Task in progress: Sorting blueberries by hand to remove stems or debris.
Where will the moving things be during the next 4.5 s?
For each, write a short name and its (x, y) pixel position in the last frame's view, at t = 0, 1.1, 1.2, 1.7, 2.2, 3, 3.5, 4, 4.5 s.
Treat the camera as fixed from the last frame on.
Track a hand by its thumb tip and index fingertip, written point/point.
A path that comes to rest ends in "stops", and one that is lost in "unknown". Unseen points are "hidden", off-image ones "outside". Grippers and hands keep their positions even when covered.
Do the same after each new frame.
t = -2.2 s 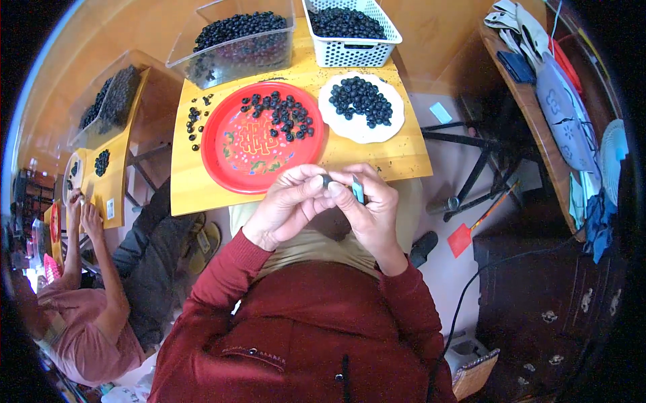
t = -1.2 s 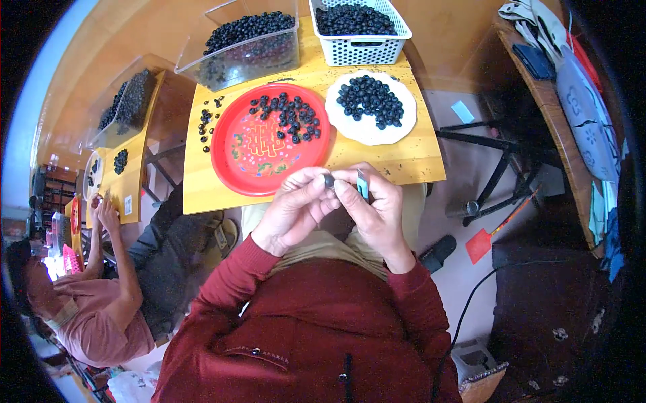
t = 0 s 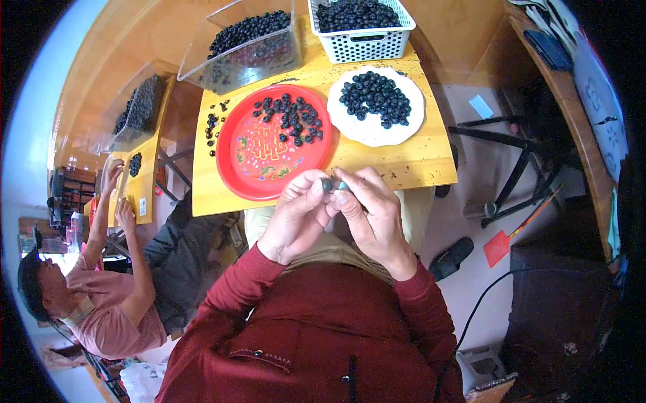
small teal utility knife: (342, 186) (348, 197) (349, 196) (351, 198) (364, 193) (385, 188) (397, 204) (412, 209) (417, 201)
dark round berry: (326, 184) (334, 185) (334, 184) (337, 187) (344, 191) (301, 156) hidden hidden hidden
left hand: (316, 183)/(326, 177) (322, 186)/(330, 179) (323, 185)/(331, 177) (326, 187)/(334, 180) (335, 192)/(341, 186) (299, 161)/(298, 153) (356, 132)/(358, 121) (383, 127)/(383, 118) (376, 155)/(376, 144)
right hand: (340, 195)/(341, 170) (345, 205)/(347, 176) (347, 205)/(347, 177) (350, 205)/(349, 179) (364, 198)/(360, 179) (369, 192)/(368, 182) (382, 208)/(381, 195) (397, 209)/(397, 199) (401, 199)/(400, 192)

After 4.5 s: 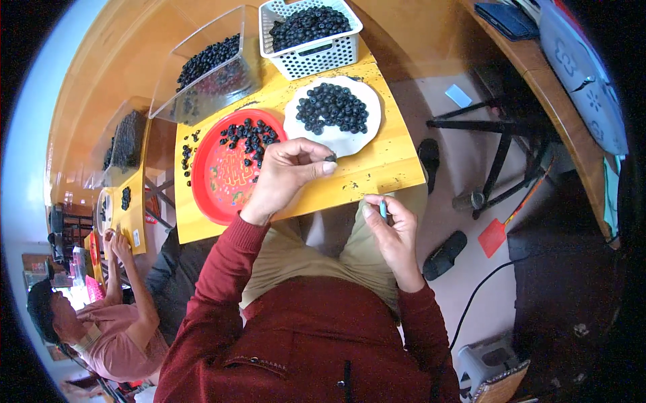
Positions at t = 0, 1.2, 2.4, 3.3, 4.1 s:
small teal utility knife: (383, 208) (302, 210) (319, 202) (329, 209) (345, 215)
dark round berry: (330, 159) (288, 198) (294, 217) (289, 202) hidden
left hand: (331, 168)/(331, 157) (279, 205)/(282, 189) (285, 223)/(288, 213) (286, 207)/(284, 199) (294, 155)/(295, 147)
right hand: (366, 208)/(365, 201) (299, 217)/(296, 190) (315, 212)/(314, 192) (319, 215)/(314, 210) (334, 221)/(331, 214)

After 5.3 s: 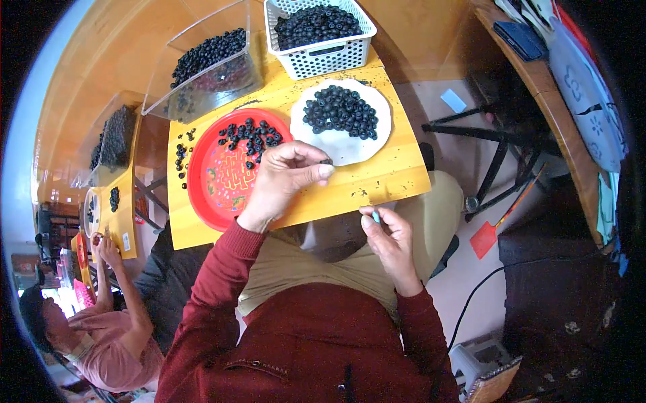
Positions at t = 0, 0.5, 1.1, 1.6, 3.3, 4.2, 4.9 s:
small teal utility knife: (376, 216) (361, 214) (325, 199) (329, 197) (321, 212) (331, 217) (344, 206)
dark round berry: (327, 163) (315, 185) (319, 197) (313, 201) hidden (310, 206) (316, 219)
left hand: (328, 170)/(325, 161) (295, 188)/(300, 176) (293, 197)/(300, 184) (291, 205)/(295, 194) unknown
right hand: (365, 220)/(361, 215) (351, 219)/(347, 214) (308, 200)/(310, 185) (314, 201)/(306, 194) (315, 221)/(312, 190) (324, 227)/(326, 197) (337, 217)/(336, 195)

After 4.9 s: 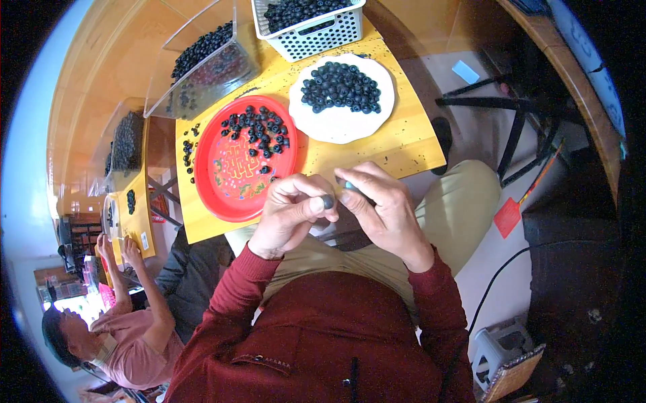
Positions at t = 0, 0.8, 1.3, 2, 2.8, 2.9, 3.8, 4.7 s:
small teal utility knife: (347, 185) (362, 193) (364, 197) (366, 213) (349, 242) (347, 240) hidden hidden
dark round berry: (327, 201) (338, 211) (339, 210) (332, 218) hidden hidden (279, 170) (279, 170)
left hand: (315, 198)/(319, 192) (331, 214)/(332, 203) (332, 211)/(331, 201) (323, 218)/(324, 210) (292, 191)/(289, 187) (284, 177)/(281, 171) (327, 241)/(327, 235) (344, 230)/(341, 217)
right hand: (340, 197)/(339, 174) (343, 195)/(340, 200) (344, 201)/(338, 197) (337, 224)/(332, 212) (331, 244)/(324, 237) (331, 243)/(324, 238) (334, 241)/(338, 232) (370, 239)/(370, 228)

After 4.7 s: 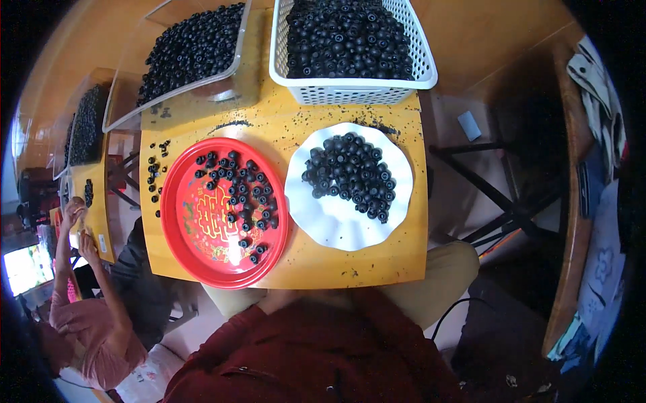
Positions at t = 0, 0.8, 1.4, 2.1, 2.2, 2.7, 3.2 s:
dark round berry: hidden hidden hidden hidden hidden (374, 233) (338, 253)
left hand: (308, 276)/(306, 263) (348, 314)/(353, 307) (376, 237)/(382, 220) (372, 238)/(372, 230) (372, 238)/(370, 233) (370, 240)/(373, 231) (331, 258)/(335, 245)
right hand: (327, 267)/(328, 255) (313, 261)/(314, 250) (308, 258)/(307, 249) (302, 260)/(305, 250) (303, 257)/(305, 246) (309, 254)/(306, 243) (329, 307)/(331, 300)

